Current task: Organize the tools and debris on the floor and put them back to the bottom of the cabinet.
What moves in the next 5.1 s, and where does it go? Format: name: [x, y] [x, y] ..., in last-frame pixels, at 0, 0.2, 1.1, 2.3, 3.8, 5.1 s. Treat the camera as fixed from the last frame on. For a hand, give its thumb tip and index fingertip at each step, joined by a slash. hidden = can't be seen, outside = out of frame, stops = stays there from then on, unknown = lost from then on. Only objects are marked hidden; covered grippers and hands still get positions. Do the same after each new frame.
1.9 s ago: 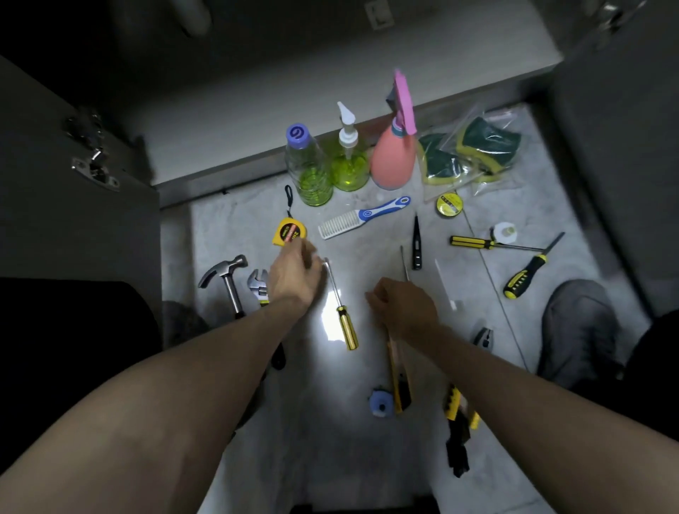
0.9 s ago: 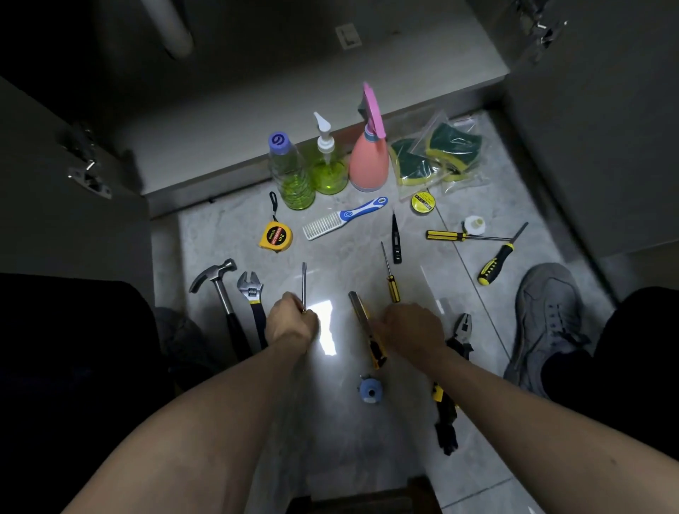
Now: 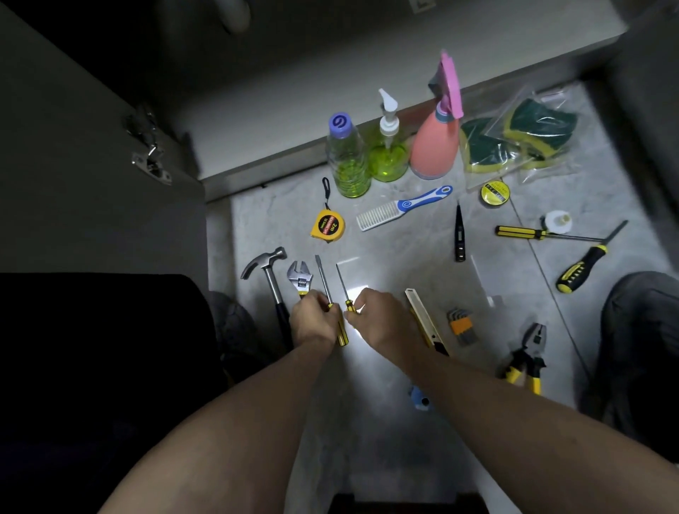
long yellow Phillips screwdriver: [541, 234] [541, 234] [552, 234] [369, 302] [379, 289] [379, 289]
black-handled screwdriver: [591, 258] [591, 258] [595, 255] [400, 299] [407, 302] [407, 302]
yellow-handled pliers: [528, 358] [528, 358] [528, 358] [528, 358] [522, 407] [422, 297]
blue round plastic fitting: [420, 399] [420, 399] [420, 399] [420, 399] [420, 399] [375, 343]
left hand: [331, 305]/[328, 306] [333, 301]/[329, 303] [523, 243]/[532, 227] [355, 319]/[367, 320] [440, 327]/[431, 324] [394, 347]/[382, 337]
right hand: [343, 313]/[360, 311] [344, 311]/[362, 312] [561, 267]/[570, 272] [401, 324]/[416, 326] [513, 339]/[528, 344] [411, 309]/[434, 289]

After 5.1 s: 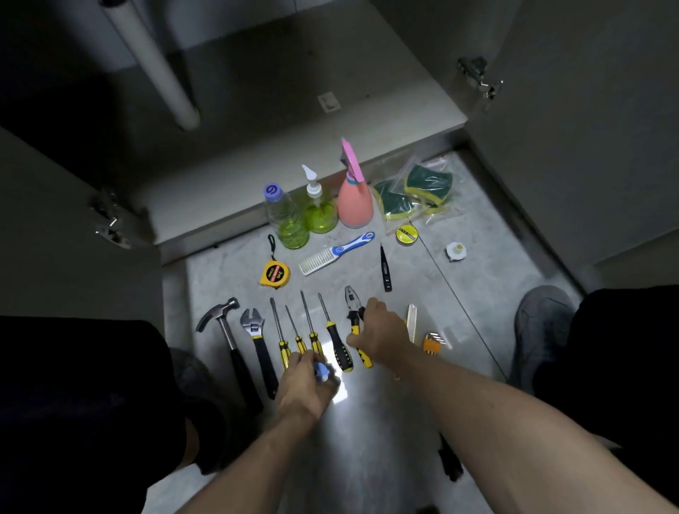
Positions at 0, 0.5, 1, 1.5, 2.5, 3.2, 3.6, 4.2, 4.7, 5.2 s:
yellow utility knife: [411, 326] [411, 326] [411, 326] [423, 335] [393, 312] [392, 321] [392, 321] [392, 321] [392, 321] [395, 327]
yellow-handled pliers: [358, 323] [367, 334] stops
blue round plastic fitting: [321, 371] [361, 315] [443, 277] [452, 266] stops
hex key set in orange holder: [432, 343] [435, 342] [432, 347] [431, 343] [468, 293] [475, 295] [427, 297] [464, 304] [448, 299] [439, 310]
black voltage tester pen: [385, 270] [385, 270] [385, 270] [385, 270] [385, 270] [387, 268] [386, 266] [413, 292] [406, 298] [405, 296]
left hand: [337, 371]/[326, 363] [368, 322]/[365, 308] [448, 286]/[440, 272] [420, 332]/[401, 336] [390, 300]/[385, 312] [397, 257]/[381, 265] [395, 254]/[387, 265] [425, 279]/[409, 272] [406, 286]/[401, 282] [385, 314]/[401, 307]
right hand: [351, 336]/[369, 317] [429, 340]/[440, 344] [440, 350]/[452, 345] [444, 333]/[449, 334] [464, 300]/[475, 290] [472, 290]/[469, 297] [421, 294]/[420, 300] [457, 296]/[454, 307] [444, 293]/[442, 299] [437, 318]/[449, 302]

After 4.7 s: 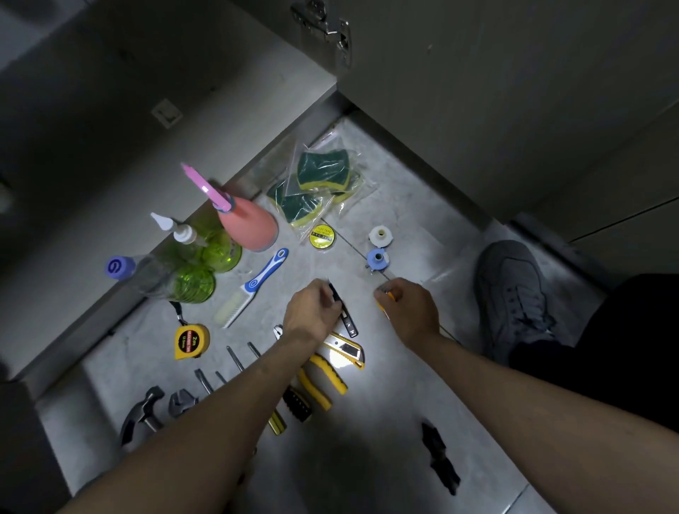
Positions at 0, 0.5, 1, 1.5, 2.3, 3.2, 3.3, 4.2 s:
yellow tape measure: [191, 341] [191, 341] [191, 341] [191, 341] [192, 334] [350, 290] [352, 272] [345, 248]
white round plastic fitting: [381, 236] [381, 236] [381, 236] [381, 236] [381, 236] [381, 236] [381, 236] [414, 273]
hex key set in orange holder: [388, 297] [384, 310] hidden hidden [383, 315] stops
black voltage tester pen: [344, 312] [343, 310] [343, 310] [347, 308] [362, 324] stops
left hand: [338, 301]/[331, 299] [326, 342]/[341, 324] [311, 336]/[328, 314] [247, 323]/[246, 307] [211, 333]/[177, 333] [363, 295]/[344, 285] [365, 276]/[344, 268] [376, 265]/[390, 244]
right hand: [381, 292]/[381, 300] [384, 322]/[391, 297] [344, 308]/[348, 293] [354, 324]/[358, 318] [313, 254]/[320, 237] [410, 316]/[410, 293] [399, 306]/[399, 284] [404, 283]/[418, 269]

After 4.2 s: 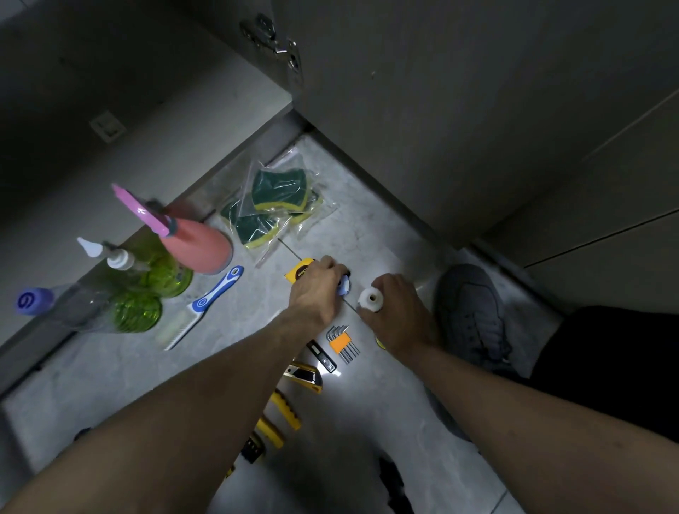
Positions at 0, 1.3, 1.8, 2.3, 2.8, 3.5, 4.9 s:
yellow tape measure: [301, 272] [316, 311] [309, 314] stops
yellow utility knife: [302, 374] [302, 374] [302, 374] [302, 374] [310, 368] [290, 376] [266, 393]
yellow-labelled electrical tape roll: hidden [373, 250] [345, 246] [258, 318] [264, 324] stops
black plastic scrap: [395, 486] [395, 486] [395, 486] [395, 486] [395, 486] [371, 443] [219, 321]
left hand: [333, 290]/[348, 268] [320, 326]/[308, 286] [293, 334]/[284, 310] [249, 402]/[240, 408] [296, 386]/[295, 357] [297, 414]/[302, 384] [3, 297]/outside
right hand: [360, 309]/[375, 295] [367, 259]/[372, 242] [342, 258]/[348, 238] [256, 330]/[254, 302] [337, 352]/[343, 356] [363, 447]/[373, 453] [74, 239]/[46, 205]

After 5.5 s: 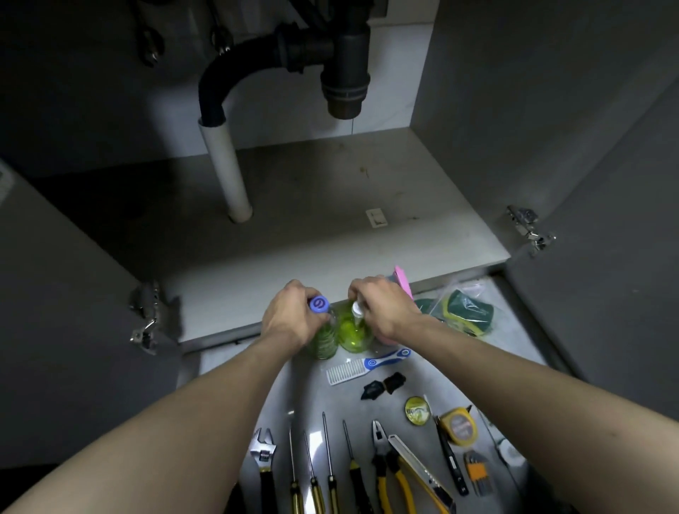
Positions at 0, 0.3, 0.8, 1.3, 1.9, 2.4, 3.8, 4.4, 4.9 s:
clear bottle with purple cap: [321, 330] [318, 309] [379, 213] [436, 199] [434, 197] [442, 172] [447, 163] stops
green soap pump bottle: [354, 330] [368, 291] [449, 234] [459, 233] [456, 230] [468, 220] [462, 201] stops
pink spray bottle: [401, 284] [401, 284] [401, 284] [401, 284] [401, 284] [401, 284] [446, 276] [498, 224] [492, 219]
left hand: [329, 313]/[322, 303] [325, 273]/[313, 268] [399, 182]/[383, 169] [448, 177]/[436, 166] [456, 190]/[439, 177] [458, 171]/[448, 151] [437, 235]/[419, 236] [446, 240]/[450, 237] [411, 310]/[416, 315]
right hand: [370, 304]/[354, 296] [384, 245]/[381, 219] [472, 180]/[467, 177] [468, 214]/[491, 193] [447, 234]/[480, 217] [453, 222]/[491, 208] [448, 281]/[435, 253] [479, 257]/[501, 226] [488, 255]/[498, 249]

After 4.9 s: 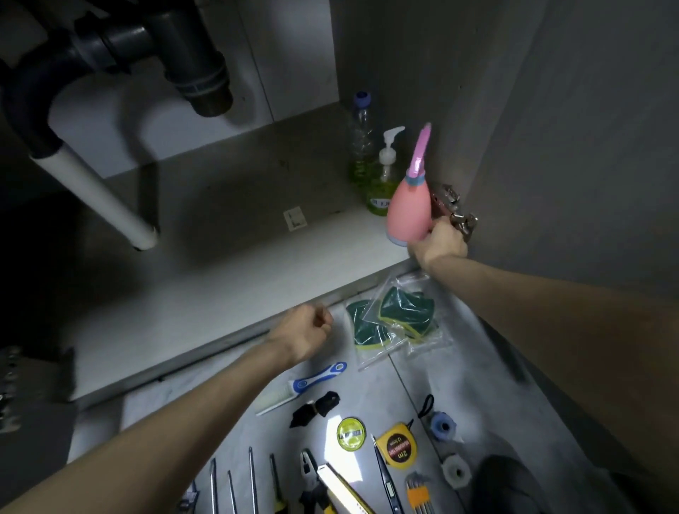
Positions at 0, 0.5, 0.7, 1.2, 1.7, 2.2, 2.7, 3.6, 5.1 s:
bagged green and yellow sponge: [367, 325] [365, 318] [366, 321] [339, 324] [260, 275] [263, 281] [262, 280] [297, 274] [359, 238]
bagged green and yellow sponge: [406, 311] [403, 308] [402, 308] [384, 311] [343, 246] [344, 236] [339, 236] [327, 194] [327, 194]
bagged green and yellow sponge: hidden hidden hidden [411, 322] [411, 322] [411, 322] [411, 322] [411, 322] [391, 312]
left hand: [323, 326]/[329, 331] [382, 337]/[353, 324] [381, 342]/[357, 334] [338, 334]/[334, 328] [250, 284]/[236, 272] [273, 305]/[258, 278] [276, 296]/[245, 268] [275, 282]/[296, 251] [349, 256]/[353, 233]
right hand: [416, 244]/[430, 234] [410, 310]/[418, 281] [404, 326]/[414, 290] [386, 334]/[396, 313] [337, 232]/[346, 229] [347, 255]/[349, 241] [340, 257]/[351, 235] [343, 226]/[338, 217] [400, 335]/[401, 300]

